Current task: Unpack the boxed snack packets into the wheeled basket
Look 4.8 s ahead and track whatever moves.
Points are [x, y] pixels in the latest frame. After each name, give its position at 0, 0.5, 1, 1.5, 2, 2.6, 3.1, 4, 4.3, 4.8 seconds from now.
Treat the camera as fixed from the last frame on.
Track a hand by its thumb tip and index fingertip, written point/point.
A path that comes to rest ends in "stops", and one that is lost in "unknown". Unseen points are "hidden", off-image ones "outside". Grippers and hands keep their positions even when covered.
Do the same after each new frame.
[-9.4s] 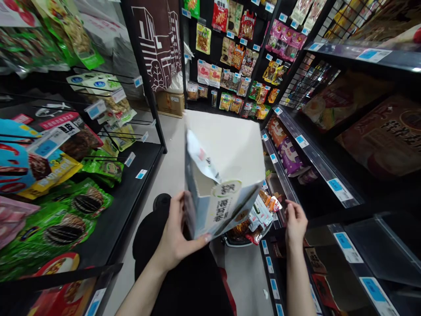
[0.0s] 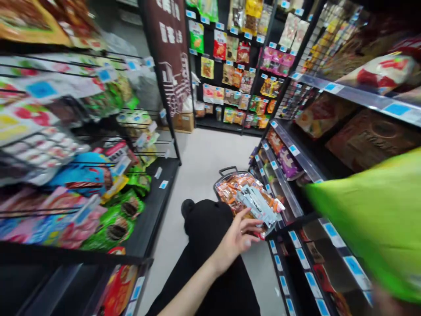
green and yellow snack bag: hidden [205, 252] [210, 252] [211, 251] [209, 251] [211, 257] [214, 260] [221, 262] stops
left hand: [248, 241]/[249, 208] [182, 265]/[167, 237] [184, 261]/[165, 237] [224, 249]/[223, 231] [223, 246]/[226, 236] [230, 244]/[229, 245] [232, 250]/[232, 251] [237, 256]/[239, 255] [239, 254]/[240, 257] [243, 262]/[246, 263]

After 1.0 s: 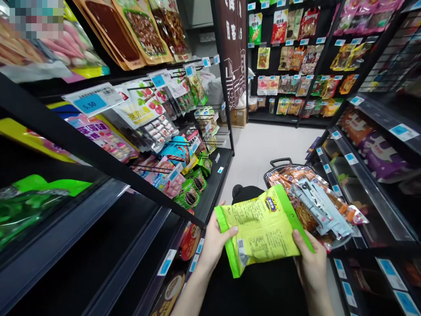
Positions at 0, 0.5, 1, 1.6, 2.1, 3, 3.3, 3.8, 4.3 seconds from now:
green and yellow snack bag: [262, 228] [264, 227] [261, 226] [264, 234] [267, 237] [276, 242] stops
left hand: [238, 225]/[222, 201] [280, 229]/[279, 210] [278, 226]/[283, 217] [286, 228]/[286, 228] [290, 235]/[289, 236] [297, 244]/[300, 244] [300, 243]/[302, 247] [307, 255]/[310, 257] [307, 254]/[301, 237]
right hand: [292, 231]/[288, 230] [292, 234]/[286, 231] [295, 230]/[293, 228] [298, 229]/[293, 231] [298, 223]/[295, 230] [309, 228]/[305, 237] [310, 230]/[306, 238] [315, 237]/[312, 248] [315, 232]/[311, 239]

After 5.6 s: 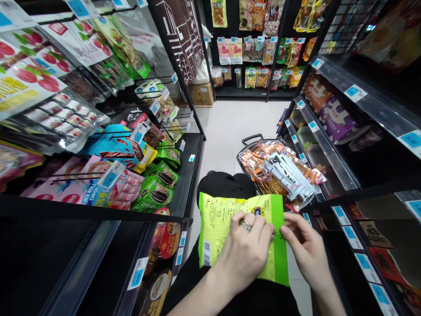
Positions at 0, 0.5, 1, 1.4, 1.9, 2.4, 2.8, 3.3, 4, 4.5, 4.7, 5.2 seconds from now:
green and yellow snack bag: [243, 235] [244, 237] [243, 236] [244, 235] [248, 231] [250, 235] [245, 242] [250, 246] [251, 250] [250, 247] [251, 245] [253, 248]
left hand: [270, 231]/[271, 235] [270, 238]/[274, 239] [272, 232]/[272, 237] [271, 235]/[274, 236] [241, 232]/[240, 225] [230, 236]/[226, 235] [235, 247]/[230, 252] [236, 239]/[232, 249] [235, 223]/[223, 246] [233, 218]/[227, 240] [230, 224]/[224, 241] [232, 247]/[225, 252]
right hand: [280, 226]/[276, 221] [281, 222]/[283, 232] [281, 220]/[280, 227] [280, 218]/[280, 224] [285, 212]/[283, 215] [282, 213]/[284, 211] [242, 250]/[237, 232] [246, 243]/[245, 249] [238, 251]/[234, 258] [240, 258]/[227, 255] [238, 260]/[223, 250] [267, 243]/[266, 245]

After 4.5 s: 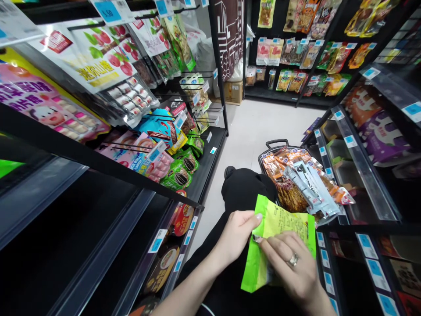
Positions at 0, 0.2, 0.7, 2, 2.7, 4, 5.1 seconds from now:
green and yellow snack bag: [279, 245] [278, 243] [276, 247] [254, 246] [261, 237] [256, 234] [258, 220]
left hand: [263, 213]/[252, 231] [258, 218]/[249, 233] [256, 240]/[248, 243] [251, 227]/[254, 221] [280, 240]/[279, 235] [280, 243]/[286, 236] [252, 227]/[257, 226]
right hand: [269, 252]/[256, 245] [267, 253]/[252, 239] [291, 246]/[288, 248] [288, 248]/[286, 254] [286, 219]/[285, 233] [285, 225]/[287, 239] [277, 193]/[278, 198]

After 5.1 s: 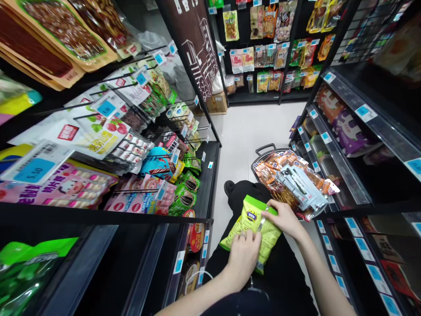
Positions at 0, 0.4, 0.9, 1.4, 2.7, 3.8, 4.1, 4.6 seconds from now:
green and yellow snack bag: [253, 233] [254, 233] [255, 223] [249, 214] [253, 211] [251, 238] [250, 247] [242, 246]
left hand: [250, 239]/[254, 237] [247, 256]/[245, 251] [236, 234]/[239, 235] [230, 221]/[232, 222] [234, 219]/[235, 220] [230, 234]/[232, 239] [227, 228]/[234, 231] [229, 228]/[231, 228]
right hand: [263, 209]/[266, 212] [263, 209]/[268, 212] [270, 207]/[277, 212] [264, 206]/[266, 200] [272, 212]/[265, 216] [272, 239]/[269, 240] [270, 270]/[266, 274] [258, 280]/[262, 289]

